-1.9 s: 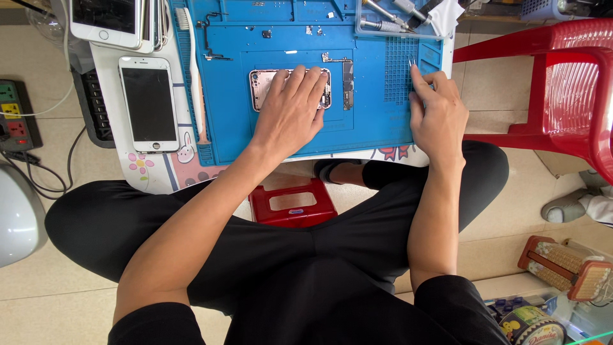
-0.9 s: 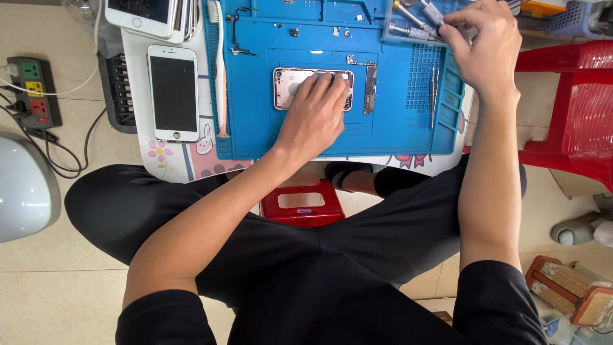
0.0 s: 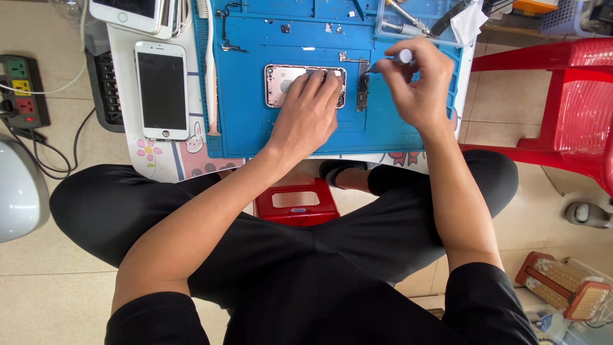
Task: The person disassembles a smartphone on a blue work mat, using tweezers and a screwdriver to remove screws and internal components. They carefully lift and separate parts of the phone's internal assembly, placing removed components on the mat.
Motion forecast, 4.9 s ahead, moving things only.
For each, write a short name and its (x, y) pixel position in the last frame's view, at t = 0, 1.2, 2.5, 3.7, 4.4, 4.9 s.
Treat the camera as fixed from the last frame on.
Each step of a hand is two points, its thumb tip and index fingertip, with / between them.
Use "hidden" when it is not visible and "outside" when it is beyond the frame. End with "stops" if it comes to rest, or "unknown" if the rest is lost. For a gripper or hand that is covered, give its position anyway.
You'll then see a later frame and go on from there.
silver precision screwdriver: (393, 60) (370, 61) (363, 60) hidden hidden hidden
right hand: (382, 57)/(388, 59) (355, 64)/(359, 60) (348, 49)/(360, 48) (349, 47)/(349, 44) (352, 47)/(347, 36) outside/(472, 7)

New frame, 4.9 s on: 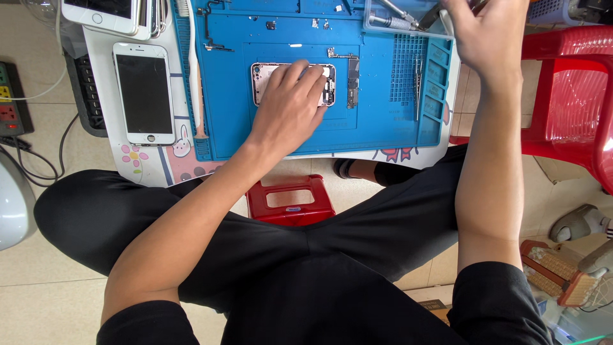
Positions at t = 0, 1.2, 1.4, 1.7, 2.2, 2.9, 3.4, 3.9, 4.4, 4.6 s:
left hand: (326, 104)/(322, 76) (317, 105)/(309, 72) (315, 105)/(310, 72) (316, 104)/(311, 73) (318, 106)/(311, 74) (319, 107)/(311, 71) stops
right hand: outside (326, 71)/(328, 69) (324, 75)/(326, 71) (322, 74)/(327, 80) (321, 77)/(328, 82) (322, 77)/(329, 80) (324, 80)/(324, 77) (412, 75)/(425, 74) (440, 65)/(442, 54) (438, 75)/(434, 59)

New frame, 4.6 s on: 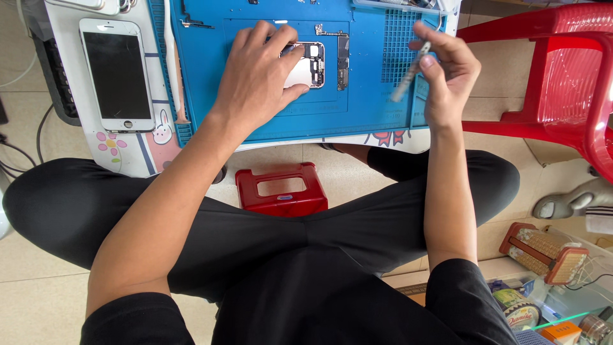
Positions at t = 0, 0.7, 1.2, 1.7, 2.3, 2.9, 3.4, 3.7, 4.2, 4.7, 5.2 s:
curved metal tweezers: (410, 73) (409, 55) (447, 40) (425, 53) (411, 48) (400, 49) (350, 59) (349, 56) (345, 55) (381, 47) (422, 35)
left hand: (307, 87)/(299, 48) (306, 88)/(298, 48) (307, 87)/(299, 53) (308, 88)/(298, 53) (309, 88)/(299, 53) (305, 88)/(302, 66) (306, 89)/(304, 63) (305, 89)/(303, 61) (304, 86)/(303, 61) (301, 74)/(303, 62) (280, 63)/(302, 61)
right hand: (430, 54)/(426, 37) (399, 66)/(397, 46) (419, 41)/(407, 33) (408, 44)/(400, 42) (389, 40)/(390, 47) (378, 44)/(382, 49) (332, 57)/(335, 59) (332, 54)/(336, 59) (329, 53)/(334, 58) (355, 41)/(356, 48) (402, 25)/(400, 34)

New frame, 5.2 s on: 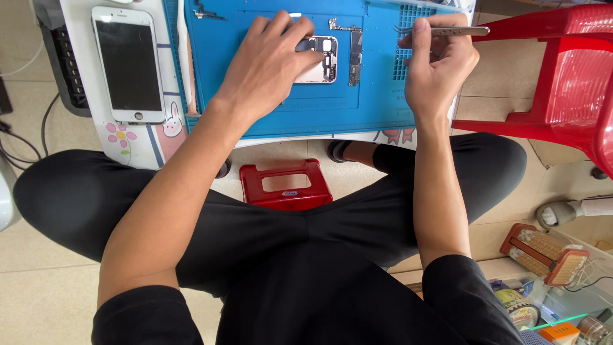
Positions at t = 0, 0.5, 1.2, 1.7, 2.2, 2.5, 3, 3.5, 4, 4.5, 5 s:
curved metal tweezers: (443, 31) (418, 34) (400, 41) (384, 43) (377, 67) (375, 68) (372, 62) (362, 39) stops
left hand: (294, 58)/(315, 56) (297, 62)/(316, 57) (318, 55)/(323, 42) (329, 53)/(321, 56) (328, 45)/(323, 43) (327, 46)/(323, 42) (325, 48)/(319, 37) (314, 70)/(308, 50) stops
right hand: (422, 20)/(419, 29) (402, 25)/(394, 32) (379, 36)/(372, 45) (364, 38)/(358, 50) (349, 59)/(350, 54) (348, 60)/(348, 57) (347, 53)/(346, 50) (340, 35)/(337, 43) stops

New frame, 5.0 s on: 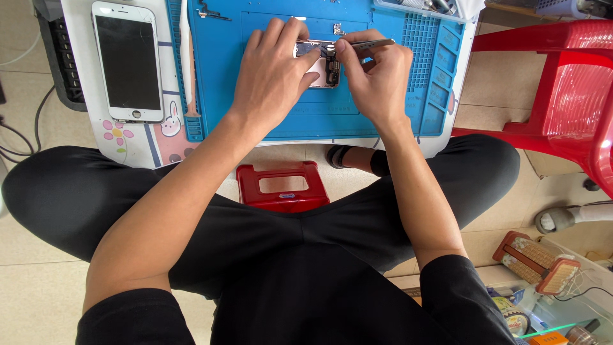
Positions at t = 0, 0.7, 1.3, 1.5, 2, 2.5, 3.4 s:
curved metal tweezers: (362, 45) (361, 44) (359, 45) (359, 45) (422, 48) (413, 91) (413, 93)
right hand: (342, 40)/(340, 46) (341, 40)/(338, 44) (340, 41)/(338, 44) (340, 41)/(337, 44) (411, 35)/(404, 33) (424, 94)/(413, 81) outside

